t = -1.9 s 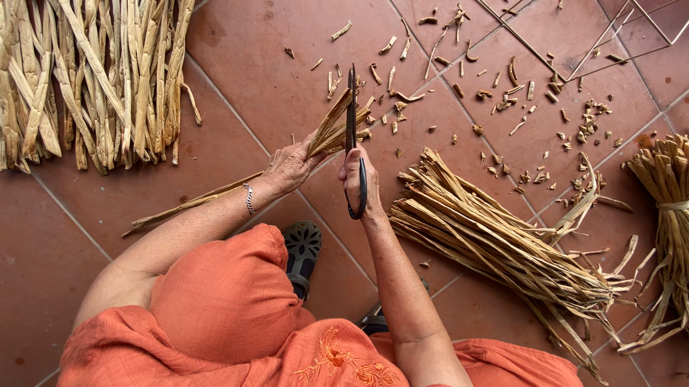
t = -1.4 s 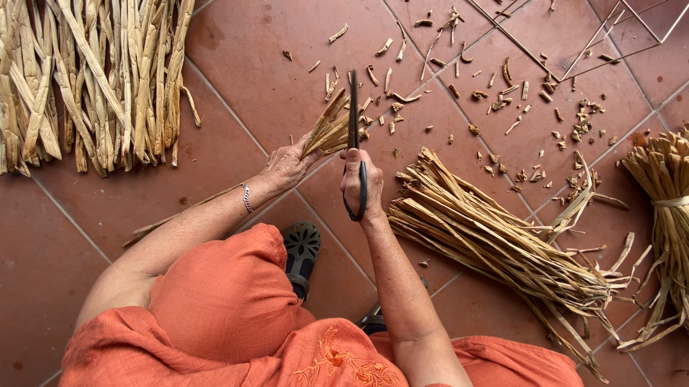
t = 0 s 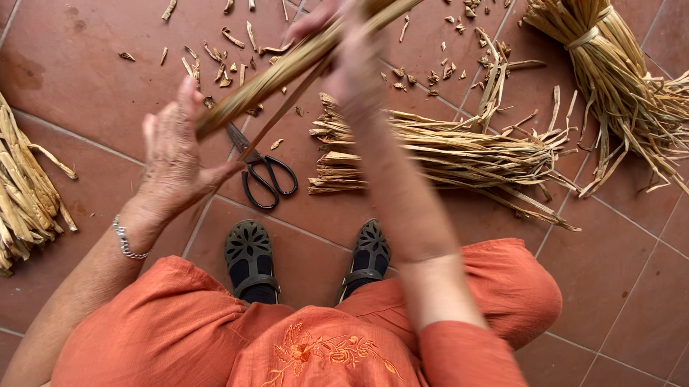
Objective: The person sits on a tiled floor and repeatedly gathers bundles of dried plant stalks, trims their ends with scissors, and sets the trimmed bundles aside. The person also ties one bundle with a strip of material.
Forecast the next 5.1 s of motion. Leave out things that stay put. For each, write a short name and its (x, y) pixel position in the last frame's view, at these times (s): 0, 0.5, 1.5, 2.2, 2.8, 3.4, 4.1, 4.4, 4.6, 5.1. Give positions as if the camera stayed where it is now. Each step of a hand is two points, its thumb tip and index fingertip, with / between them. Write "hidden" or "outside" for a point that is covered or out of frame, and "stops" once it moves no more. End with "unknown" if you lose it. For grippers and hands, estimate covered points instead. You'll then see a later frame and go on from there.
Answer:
small bunch of dried stalks: (307, 56) (478, 50) hidden hidden hidden hidden hidden hidden hidden hidden
large bundle of dried stalks: (436, 154) (436, 154) (444, 154) (433, 147) (437, 152) (418, 159) stops
left hand: (238, 170)/(182, 83) (221, 164)/(204, 106) (362, 216)/(391, 153) (347, 160)/(368, 134) (384, 195)/(406, 130) (367, 176)/(379, 140) (368, 172)/(379, 148) (365, 172)/(377, 148) stops
right hand: outside/(326, 4) (434, 32)/(434, 39) (394, 194)/(401, 126) (405, 178)/(410, 122) (412, 164)/(406, 149) (407, 195)/(407, 135) (421, 136)/(431, 136) (468, 101)/(465, 109) (514, 112)/(504, 112) (529, 148)/(559, 139)

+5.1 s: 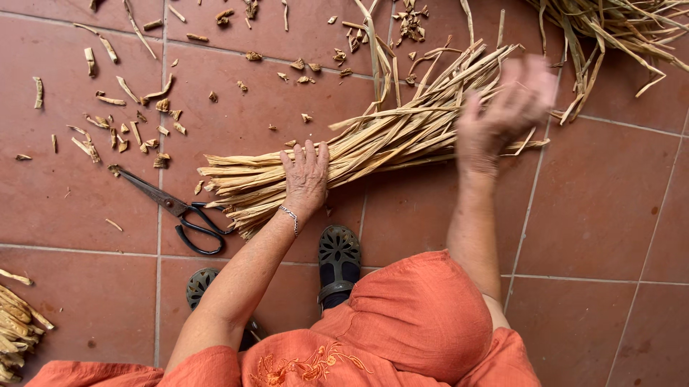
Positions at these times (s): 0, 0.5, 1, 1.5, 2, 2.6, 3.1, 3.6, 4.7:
large bundle of dried stalks: (361, 151) (359, 148) (358, 146) (350, 132) (361, 157) (350, 150) (352, 152) stops
single dried tying strip: hidden (372, 96) (528, 200) (386, 203) (356, 158) (345, 158) (343, 145) (342, 157) (342, 160)
left hand: (319, 177)/(321, 142) (344, 204)/(331, 129) (331, 159)/(334, 125) (336, 156)/(330, 144) (353, 183)/(342, 146) (335, 164)/(331, 141) (342, 178)/(335, 150) (343, 151)/(343, 149) (338, 161)/(339, 154)
right hand: (475, 93)/(501, 74) (393, 101)/(396, 101) (560, 207)/(556, 206) (402, 212)/(395, 205) (378, 148)/(364, 139) (363, 189)/(360, 176) (351, 157)/(352, 153) (350, 162)/(346, 156) (342, 154)/(344, 160)

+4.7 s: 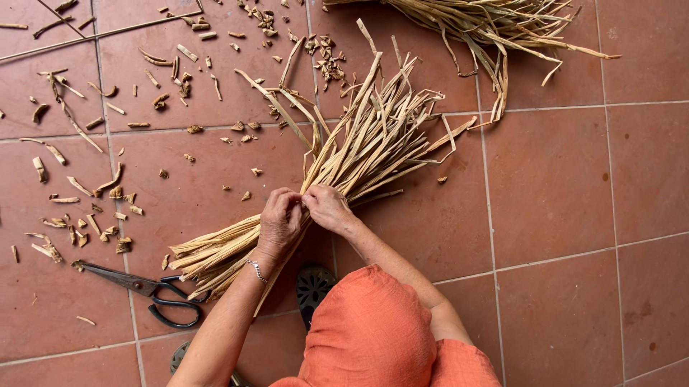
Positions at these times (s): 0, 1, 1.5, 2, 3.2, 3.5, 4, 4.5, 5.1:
large bundle of dried stalks: (313, 196) (317, 202) (319, 194) (313, 197) (310, 196) (312, 194) (314, 201) (329, 203) (521, 27)
single dried tying strip: (304, 201) (310, 205) (313, 202) (302, 201) (302, 205) (302, 201) (304, 206) (323, 206) hidden
left hand: (298, 203)/(297, 196) (288, 206)/(282, 208) (304, 196)/(309, 202) (301, 198)/(300, 190) (296, 205)/(294, 200) (300, 210)/(299, 194) (300, 216)/(288, 192) (304, 245)/(304, 201) (321, 228)/(325, 199)
right hand: (303, 195)/(308, 200) (328, 207)/(339, 208) (320, 205)/(322, 202) (307, 209)/(303, 205) (306, 203)/(307, 203) (312, 203)/(307, 199) (336, 193)/(334, 186) (316, 243)/(313, 236) (457, 59)/(459, 39)

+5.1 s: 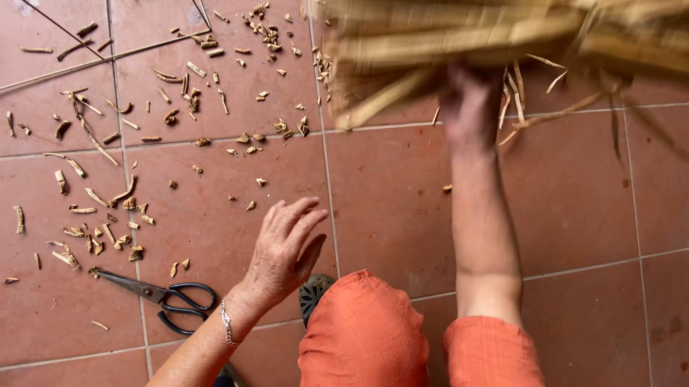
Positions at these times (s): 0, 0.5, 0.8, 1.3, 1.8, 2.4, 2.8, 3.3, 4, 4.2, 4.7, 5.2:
large bundle of dried stalks: (527, 32) (398, 3) stops
bunch of long dried stalks: hidden hidden hidden hidden outside outside (27, 304) (30, 306) (30, 307) (36, 315) (152, 273) (170, 283)
left hand: (321, 238)/(323, 210) (304, 270)/(310, 253) (239, 309)/(260, 286) (194, 308)/(192, 297) outside (23, 346)/outside (87, 318)/(40, 325) (48, 351)/(16, 363) (77, 310)/(27, 317) (70, 313)/(38, 310) (133, 309)/(135, 302) (126, 281)/(119, 277)
right hand: (457, 68)/(459, 48) (317, 114)/(317, 114) (272, 143)/(270, 147) (271, 87)/(271, 90) (156, 176)/(159, 169) (211, 260)/(219, 244) (217, 269)/(225, 255) (231, 272)/(237, 257) (221, 301)/(228, 283) (174, 314)/(176, 287) (133, 278)/(144, 261) (156, 300)/(166, 279)

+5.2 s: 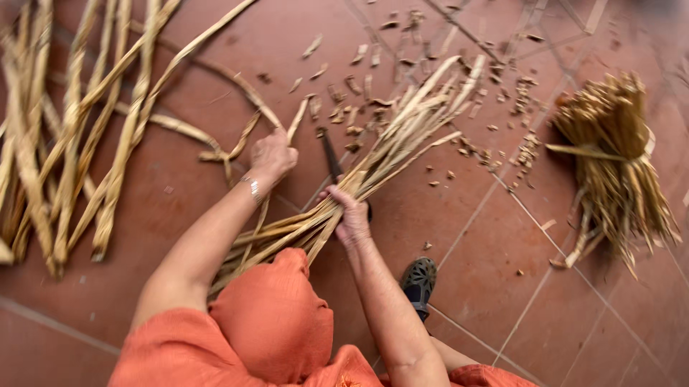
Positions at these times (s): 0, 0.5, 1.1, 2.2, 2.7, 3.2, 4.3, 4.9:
bunch of long dried stalks: (355, 185) (360, 140) (523, 105) (368, 187) (274, 241) (262, 245) (225, 280) (159, 321)
left hand: (292, 146)/(284, 137) (326, 165)/(335, 134) (470, 158)/(501, 83) (345, 178)/(311, 138) (283, 213)/(246, 187) (286, 217)/(229, 204) (245, 257)/(236, 243) (178, 293)/(176, 284)
right hand: (333, 187)/(337, 175) (337, 151)/(330, 141) (496, 98)/(494, 82) (366, 258)/(379, 221) (274, 323)/(258, 270) (256, 287)/(239, 223) (291, 220)/(275, 188) (333, 204)/(344, 178)

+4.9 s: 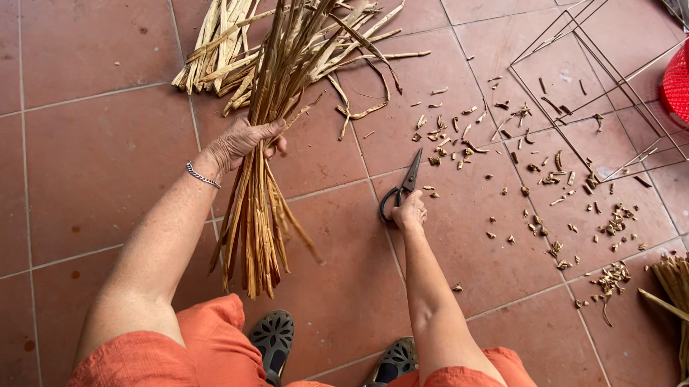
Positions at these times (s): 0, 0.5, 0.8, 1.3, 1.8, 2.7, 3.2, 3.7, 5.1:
black-handled scissors: (407, 187) (398, 164) (356, 151) (350, 144) (343, 150) (419, 149) (414, 156) (376, 148) (342, 160)
bunch of long dried stalks: (265, 124) (264, 124) (257, 128) (234, 141) (244, 137) (218, 131) (220, 132) (226, 129) (237, 126)
left hand: (283, 122)/(282, 127) (284, 121)/(281, 124) (278, 124)/(275, 127) (257, 149)/(254, 149) (264, 151)/(259, 153) (233, 151)/(230, 145) (226, 159)/(226, 151) (236, 153)/(228, 150) (250, 151)/(245, 144)
right hand: (393, 207)/(413, 194) (396, 153)/(396, 162) (366, 159)/(350, 150) (368, 148)/(338, 137) (361, 157)/(326, 142) (403, 151)/(422, 148) (405, 152)/(411, 161) (379, 161)/(370, 145) (344, 172)/(338, 153)

